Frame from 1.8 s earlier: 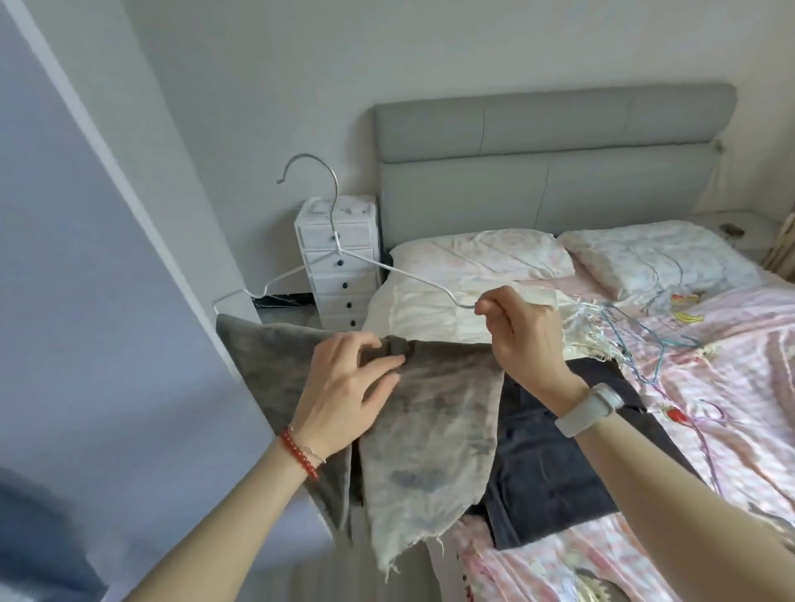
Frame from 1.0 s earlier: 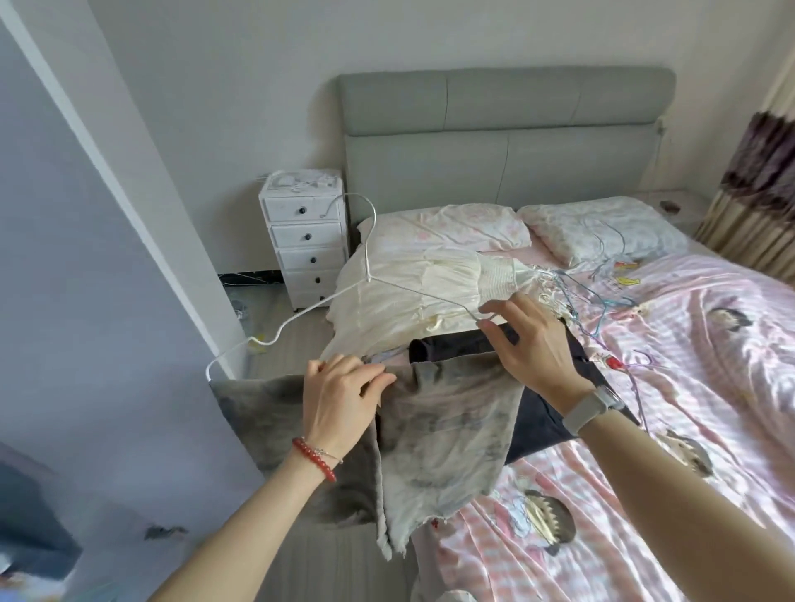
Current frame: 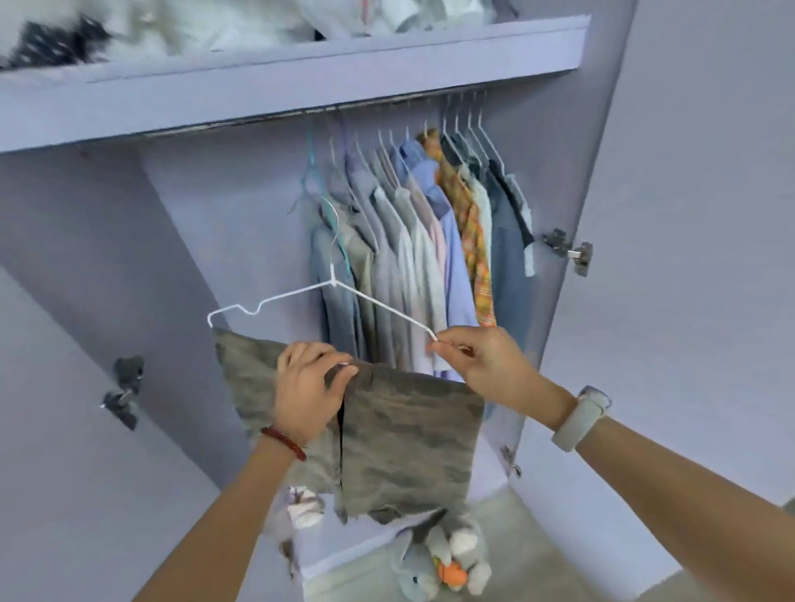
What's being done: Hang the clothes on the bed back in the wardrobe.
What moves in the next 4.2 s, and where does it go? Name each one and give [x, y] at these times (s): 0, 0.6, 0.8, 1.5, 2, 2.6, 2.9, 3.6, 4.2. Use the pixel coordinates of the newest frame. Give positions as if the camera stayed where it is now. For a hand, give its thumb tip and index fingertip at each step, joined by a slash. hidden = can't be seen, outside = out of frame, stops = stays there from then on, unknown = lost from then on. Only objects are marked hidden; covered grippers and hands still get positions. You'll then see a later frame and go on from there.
camouflage shorts on a white hanger: [360, 428] [282, 354] [280, 309] [305, 285] [302, 277] stops
left hand: [352, 362]/[347, 368] [190, 211]/[174, 172] [203, 163]/[175, 91] [212, 165]/[178, 94] [372, 356]/[372, 325] outside outside outside outside
right hand: [432, 342]/[429, 354] [300, 258]/[298, 268] [297, 227]/[293, 238] [315, 220]/[307, 221] [457, 351]/[458, 330] outside unknown

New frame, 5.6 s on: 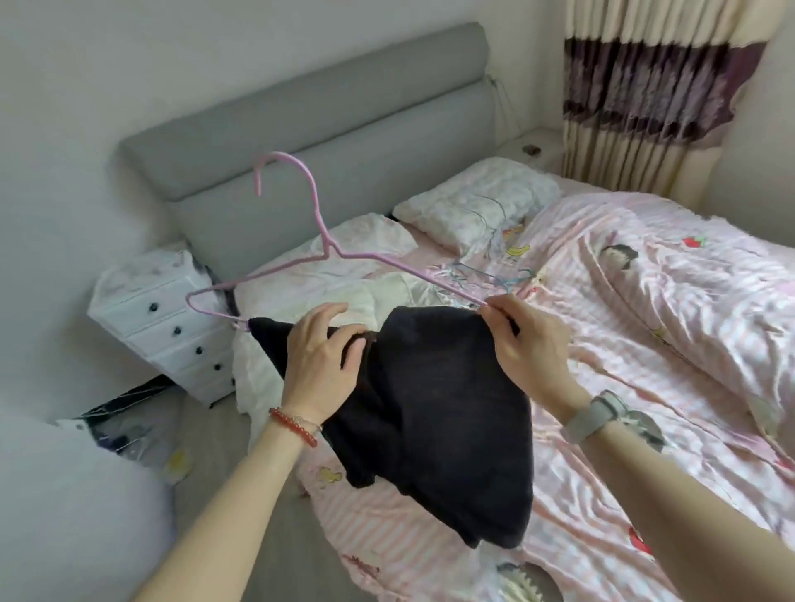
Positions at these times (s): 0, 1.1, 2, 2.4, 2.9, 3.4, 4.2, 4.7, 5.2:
black trousers on a pink hanger: [422, 403] outside outside outside hidden hidden hidden hidden hidden
left hand: [359, 343]/[362, 328] outside outside unknown
right hand: [489, 303]/[484, 307] [170, 481]/[183, 472] outside unknown

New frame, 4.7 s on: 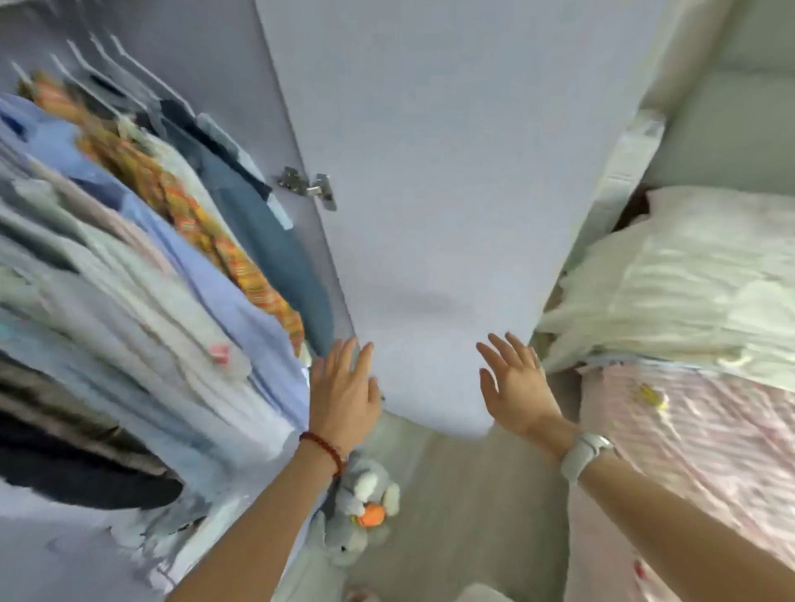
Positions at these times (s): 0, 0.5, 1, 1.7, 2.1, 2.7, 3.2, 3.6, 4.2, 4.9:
cream smocked dress on a teal hanger: [696, 304] [696, 304] [696, 304] [715, 340] [715, 329] [749, 308] [683, 315] [608, 406] [515, 548] [266, 577]
left hand: [371, 377]/[366, 341] [735, 363]/[740, 337] outside outside outside outside outside [740, 341]/[751, 343] [633, 506]/[644, 521] outside
right hand: [482, 365]/[477, 334] outside outside outside outside outside outside outside outside [217, 498]/[233, 505]

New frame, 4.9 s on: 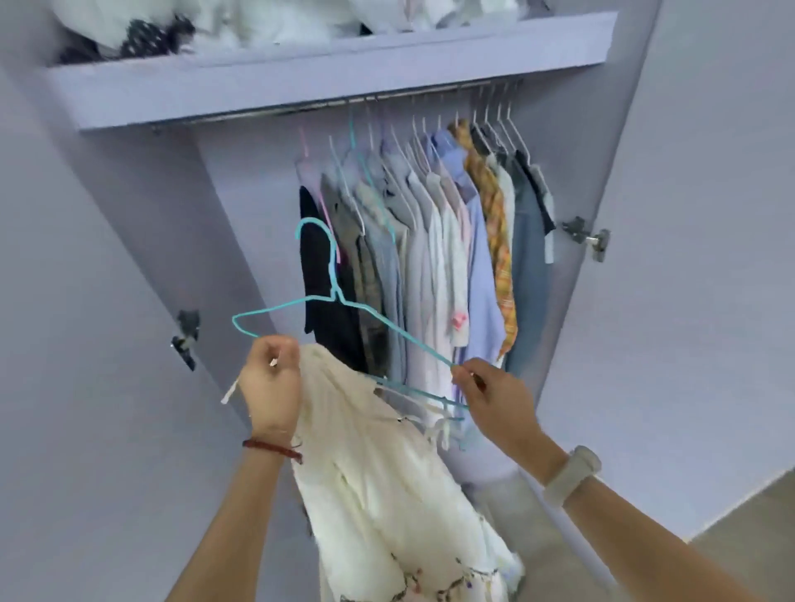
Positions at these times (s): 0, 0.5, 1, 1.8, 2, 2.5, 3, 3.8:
cream smocked dress on a teal hanger: [385, 484] [298, 354] [282, 347] [300, 388] [303, 388] [328, 418] [328, 418] hidden
left hand: [289, 344]/[296, 348] [204, 223]/[214, 213] [202, 238]/[211, 229] [199, 245]/[201, 237] [185, 235]/[184, 225] [284, 250]/[279, 235] [677, 451]/[692, 439] outside
right hand: [455, 365]/[455, 379] [317, 232]/[307, 238] [267, 218]/[258, 225] [227, 234]/[222, 232] [221, 239]/[214, 233] [338, 260]/[333, 243] outside outside

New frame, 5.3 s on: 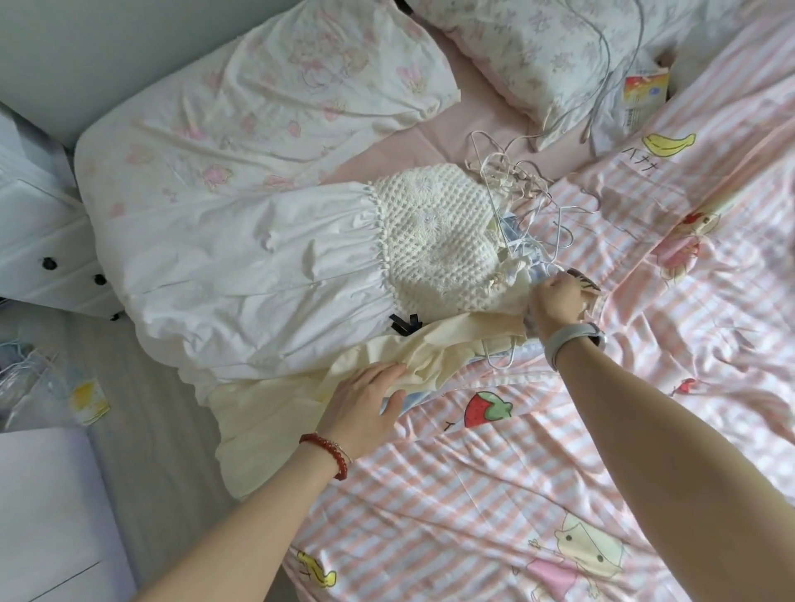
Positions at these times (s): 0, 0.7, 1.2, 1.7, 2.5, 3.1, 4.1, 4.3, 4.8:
white crochet-top dress on a white hanger: [335, 267] [339, 265] [317, 273] [229, 357] outside outside outside outside outside
left hand: [400, 385]/[407, 356] [391, 379]/[399, 357] [244, 185]/[196, 90] outside unknown
right hand: [551, 279]/[543, 285] [554, 213]/[551, 257] [528, 255]/[517, 267] [442, 451]/[431, 382] unknown

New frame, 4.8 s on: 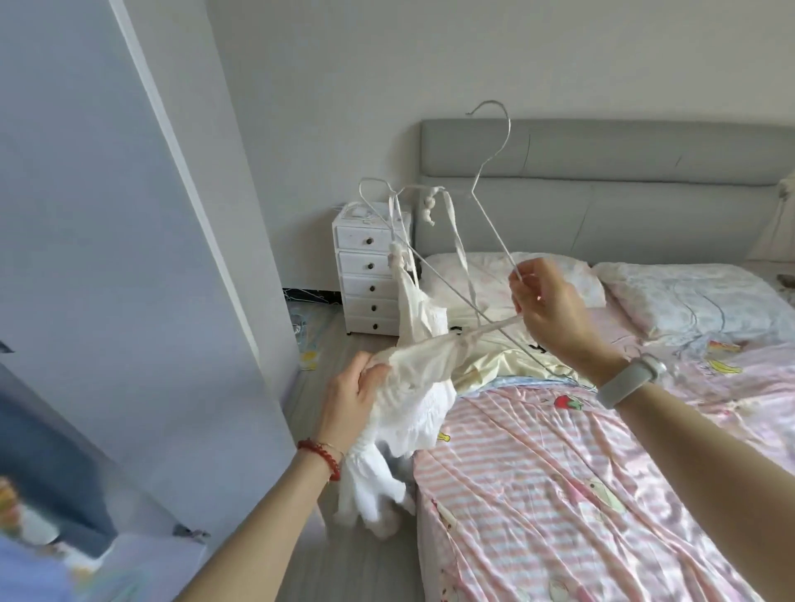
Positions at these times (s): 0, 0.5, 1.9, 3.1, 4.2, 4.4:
white crochet-top dress on a white hanger: [397, 416] outside hidden hidden hidden hidden
left hand: [379, 364]/[377, 380] [280, 491]/[283, 500] unknown
right hand: [513, 277]/[512, 280] [435, 455]/[432, 454] unknown

